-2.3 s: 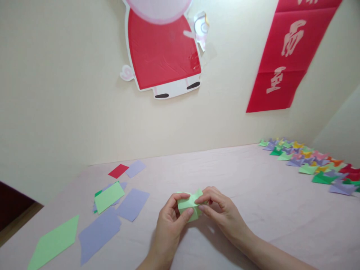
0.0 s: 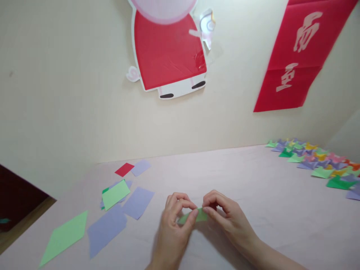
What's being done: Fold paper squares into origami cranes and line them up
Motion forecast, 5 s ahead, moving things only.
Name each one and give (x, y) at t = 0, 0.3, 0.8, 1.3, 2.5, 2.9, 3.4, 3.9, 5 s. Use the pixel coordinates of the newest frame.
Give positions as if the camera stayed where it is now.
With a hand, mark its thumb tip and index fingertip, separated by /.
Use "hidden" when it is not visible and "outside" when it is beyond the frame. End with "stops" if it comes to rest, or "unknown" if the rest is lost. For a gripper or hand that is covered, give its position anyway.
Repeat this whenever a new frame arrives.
light green origami paper: (198, 215) (197, 215) (196, 210) (198, 203) (203, 216) (205, 217) (197, 209) (207, 210) (209, 215)
left hand: (196, 210)/(197, 212) (194, 209)/(196, 212) (193, 207)/(191, 208) (199, 210)/(198, 220) (201, 213)/(201, 218) (198, 211)/(198, 219) (203, 212)/(201, 220) (205, 213)/(203, 222) (208, 252)/(211, 222)
right hand: (203, 208)/(205, 213) (202, 208)/(204, 214) (205, 207)/(209, 211) (206, 219)/(200, 218) (202, 209)/(207, 217) (200, 214)/(202, 215) (202, 206)/(203, 213) (205, 203)/(207, 207) (215, 221)/(213, 223)

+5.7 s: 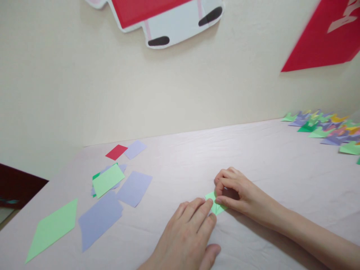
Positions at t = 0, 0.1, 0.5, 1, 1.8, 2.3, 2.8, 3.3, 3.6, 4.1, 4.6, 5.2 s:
light green origami paper: (215, 204) (215, 204) (215, 203) (217, 202) (217, 202) (213, 205) (212, 214) (210, 211) stops
left hand: (217, 247)/(217, 222) (218, 247)/(219, 219) (220, 249)/(220, 216) (222, 247)/(221, 216) (220, 246)/(217, 223) (213, 241)/(221, 225) (211, 230)/(214, 221) (211, 222)/(211, 229) (203, 218)/(206, 226) (200, 213)/(204, 220) stops
right hand: (215, 197)/(219, 201) (215, 196)/(220, 201) (215, 196)/(220, 201) (221, 191)/(219, 194) (230, 197)/(217, 191) (224, 203)/(222, 208) (222, 209)/(217, 217) (221, 215)/(217, 227) (218, 213)/(221, 223) (216, 209)/(217, 218) (217, 211)/(218, 218) (217, 212)/(214, 215)

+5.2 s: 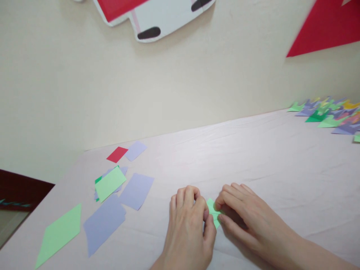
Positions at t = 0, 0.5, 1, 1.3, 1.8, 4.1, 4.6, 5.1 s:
light green origami paper: (214, 212) (211, 212) (211, 214) (210, 213) (213, 215) (220, 211) (221, 210) (220, 206)
right hand: (221, 212)/(219, 216) (220, 212)/(218, 215) (228, 210)/(220, 217) (222, 213)/(218, 215) (231, 210)/(219, 215) (234, 214)/(226, 223) (233, 214)/(226, 221) (231, 213)/(230, 221)

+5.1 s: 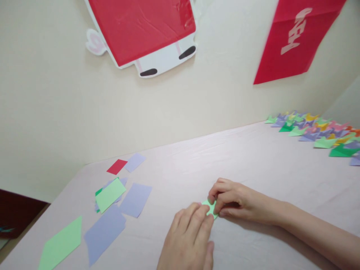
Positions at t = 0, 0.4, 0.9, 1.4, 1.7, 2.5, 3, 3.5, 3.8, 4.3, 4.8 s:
left hand: (209, 249)/(212, 229) (211, 237)/(213, 223) (211, 238)/(214, 223) (209, 235)/(215, 224) (212, 239)/(217, 218) (216, 238)/(216, 216) (214, 239)/(218, 217) (212, 239)/(217, 220) (211, 239)/(217, 219) (209, 244)/(217, 226) (204, 229)/(215, 219)
right hand: (219, 213)/(219, 220) (215, 205)/(219, 211) (222, 212)/(221, 213) (214, 202)/(218, 208) (214, 202)/(218, 209) (214, 202)/(217, 210) (215, 203)/(217, 209) (217, 202)/(211, 203) (220, 208)/(209, 203) (223, 194)/(212, 195) (216, 207)/(214, 211)

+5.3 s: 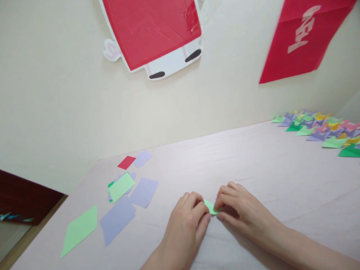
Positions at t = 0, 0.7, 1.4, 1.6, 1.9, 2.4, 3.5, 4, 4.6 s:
left hand: (206, 212)/(210, 219) (204, 210)/(207, 216) (204, 207)/(207, 210) stops
right hand: (220, 211)/(219, 215) (216, 205)/(217, 211) (215, 204)/(218, 209) (216, 203)/(218, 208) (214, 205)/(217, 208) (216, 204)/(216, 209) (221, 203)/(214, 206) (226, 215)/(215, 215) (227, 221)/(214, 216)

